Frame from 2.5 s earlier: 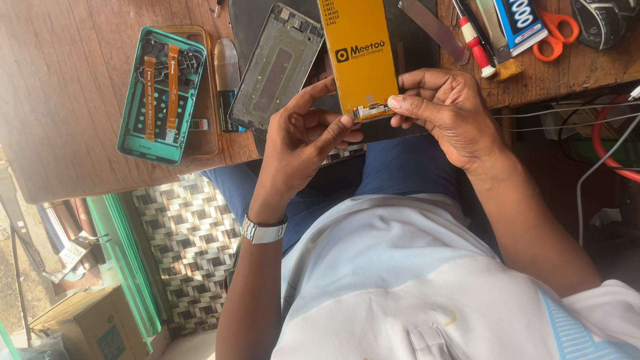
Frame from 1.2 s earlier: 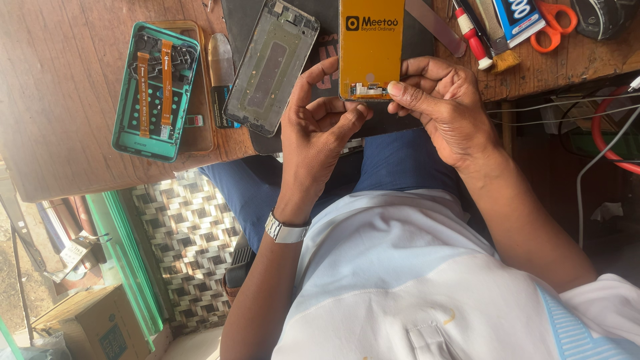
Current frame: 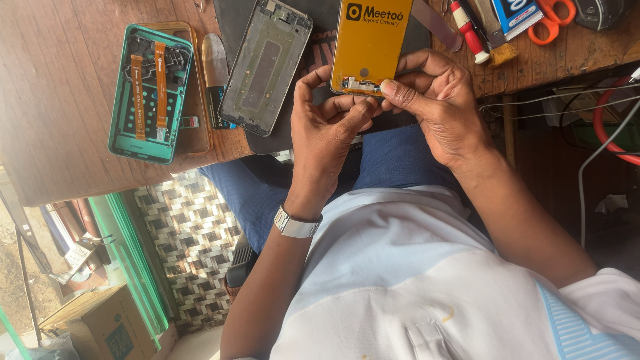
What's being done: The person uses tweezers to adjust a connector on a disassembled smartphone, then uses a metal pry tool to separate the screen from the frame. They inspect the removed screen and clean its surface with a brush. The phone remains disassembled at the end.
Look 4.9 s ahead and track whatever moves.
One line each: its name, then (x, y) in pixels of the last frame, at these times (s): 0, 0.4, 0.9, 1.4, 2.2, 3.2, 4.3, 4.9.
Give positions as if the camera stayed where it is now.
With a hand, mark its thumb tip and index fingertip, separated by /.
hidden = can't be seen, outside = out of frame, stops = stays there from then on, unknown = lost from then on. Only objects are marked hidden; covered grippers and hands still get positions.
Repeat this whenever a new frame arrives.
yellow-backed phone screen: (373, 22) (371, 23) (384, 20) (398, 16) (403, 19) (399, 23) (372, 44) (369, 59)
left hand: (368, 101)/(335, 72) (364, 103)/(330, 73) (366, 105)/(327, 73) (370, 99)/(333, 69) (364, 96)/(330, 69) (362, 95)/(327, 71) (344, 107)/(353, 95) (360, 122)/(358, 115)
right hand: (391, 86)/(392, 72) (387, 91)/(391, 75) (388, 87)/(396, 71) (392, 81)/(403, 68) (389, 87)/(404, 76) (385, 89)/(400, 78) (408, 104)/(398, 90) (397, 121)/(388, 105)

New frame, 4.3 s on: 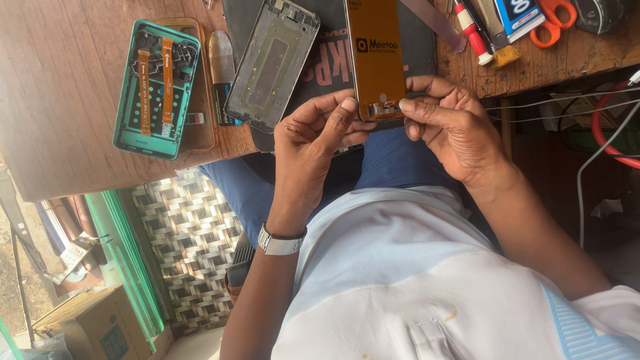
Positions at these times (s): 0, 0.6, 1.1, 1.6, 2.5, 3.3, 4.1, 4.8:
yellow-backed phone screen: (376, 45) (373, 60) (377, 61) (372, 51) (371, 50) (388, 39) (373, 58) (349, 72)
brush with pale green handle: (491, 19) (491, 19) (491, 19) (485, 10) (478, 62) (389, 103) outside (484, 39)
left hand: (348, 106)/(357, 95) (364, 122)/(361, 115) (341, 103)/(331, 86) (334, 95)/(329, 78) (336, 90)/(331, 68) (337, 94)/(329, 69) (335, 94)/(329, 74) (310, 95)/(304, 81)
right hand: (411, 105)/(401, 91) (400, 121)/(391, 106) (400, 115)/(398, 102) (487, 55)/(501, 34) (432, 61)/(448, 48) (391, 82)/(374, 73) outside (437, 58)/(435, 48)

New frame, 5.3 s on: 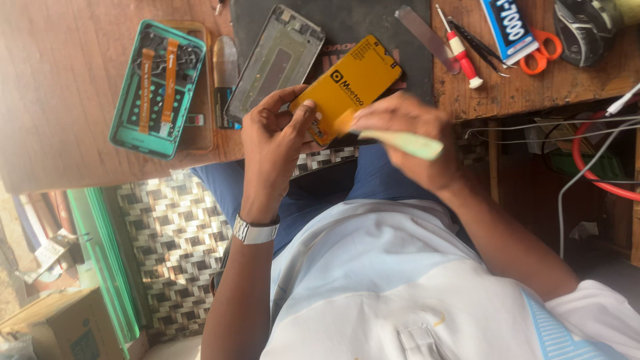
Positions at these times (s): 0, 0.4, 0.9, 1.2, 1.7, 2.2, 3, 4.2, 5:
yellow-backed phone screen: (347, 88) (348, 88) (346, 88) (346, 87) (361, 80) (361, 80) (372, 86) (360, 104) (370, 100)
brush with pale green handle: (388, 137) (422, 138) (456, 95) (424, 106) (462, 58) (461, 37) (539, 29) (460, 88) (461, 85)
left hand: (311, 101)/(310, 88) (308, 100)/(309, 88) (307, 102)/(308, 90) (308, 102)/(309, 89) (333, 121)/(323, 101) (384, 127)/(369, 94) (339, 101)/(325, 91) (362, 116)/(352, 100) (374, 110)/(358, 94)
right hand: (377, 127)/(363, 121) (389, 122)/(383, 117) (418, 90)/(413, 80) (401, 94)/(395, 90) (423, 74)/(418, 70) (397, 69)/(404, 60) (452, 37)/(472, 28) (398, 92)/(404, 78) (397, 93)/(406, 78)

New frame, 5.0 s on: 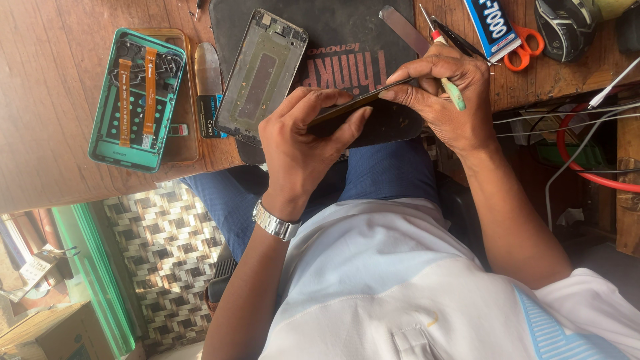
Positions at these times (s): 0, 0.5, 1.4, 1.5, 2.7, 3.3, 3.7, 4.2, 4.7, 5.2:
yellow-backed phone screen: (358, 102) (362, 98) (355, 94) (355, 94) (353, 92) (355, 91) (362, 85) (362, 80) (354, 81) (348, 87)
brush with pale green handle: (448, 84) (441, 87) (493, 66) (485, 68) (442, 89) (415, 118) (380, 140) (396, 128) (403, 99) (444, 52)
left hand: (363, 113)/(346, 97) (362, 102)/(353, 90) (344, 104)/(310, 70) (344, 105)/(311, 71) (344, 104)/(320, 66) (346, 107)/(318, 62) (339, 110)/(314, 63) (347, 108)/(315, 57) (341, 105)/(311, 56) (340, 101)/(309, 57)
right hand: (385, 93)/(393, 78) (378, 94)/(390, 81) (445, 48)/(458, 47) (421, 64)/(451, 52) (404, 74)/(404, 65) (376, 110)/(379, 103) (347, 135)/(345, 130) (349, 128)/(353, 117) (370, 99)/(371, 92) (407, 51)/(407, 47)

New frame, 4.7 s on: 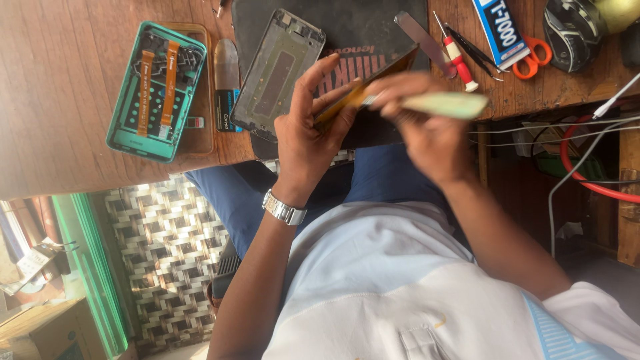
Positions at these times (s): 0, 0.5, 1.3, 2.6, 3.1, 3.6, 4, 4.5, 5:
yellow-backed phone screen: (370, 83) (363, 89) (365, 89) (364, 95) (366, 98) stops
brush with pale green handle: (418, 102) (461, 57) (485, 37) (412, 45) (419, 34) (426, 31) (405, 46) (416, 30) (391, 46)
right hand: (386, 100)/(387, 94) (425, 55)/(425, 52) (436, 36)/(439, 35) (384, 67)/(382, 49) (390, 67)/(391, 61) (396, 61)/(394, 51) (389, 69)/(392, 58) (392, 57)/(398, 42) (395, 69)/(396, 63)

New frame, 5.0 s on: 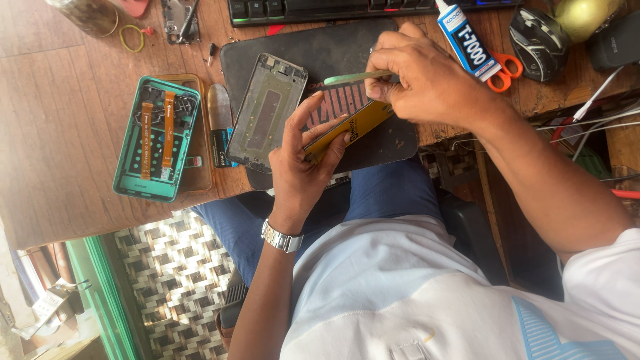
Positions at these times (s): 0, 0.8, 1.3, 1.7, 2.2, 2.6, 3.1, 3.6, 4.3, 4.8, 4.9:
brush with pale green handle: (368, 75) (440, 72) (483, 83) (521, 94) (530, 93) (542, 75) (424, 112) (448, 91) (424, 94) (419, 92) (407, 100)
left hand: (347, 138)/(315, 96) (341, 134)/(306, 93) (338, 133)/(307, 96) (337, 134)/(308, 100) (335, 136)/(306, 102) (336, 133)/(308, 99) (359, 166)/(337, 109) (353, 172)/(333, 107) (354, 171)/(326, 104) (353, 170)/(320, 100) (353, 170)/(320, 99)
right hand: (375, 95)/(375, 90) (422, 85)/(421, 83) (463, 95)/(459, 96) (497, 97)/(495, 103) (506, 93)/(500, 99) (518, 84)/(513, 75) (412, 116)/(410, 102) (421, 99)/(421, 84) (401, 105)/(399, 100) (395, 101)/(390, 93) (399, 99)/(394, 91)

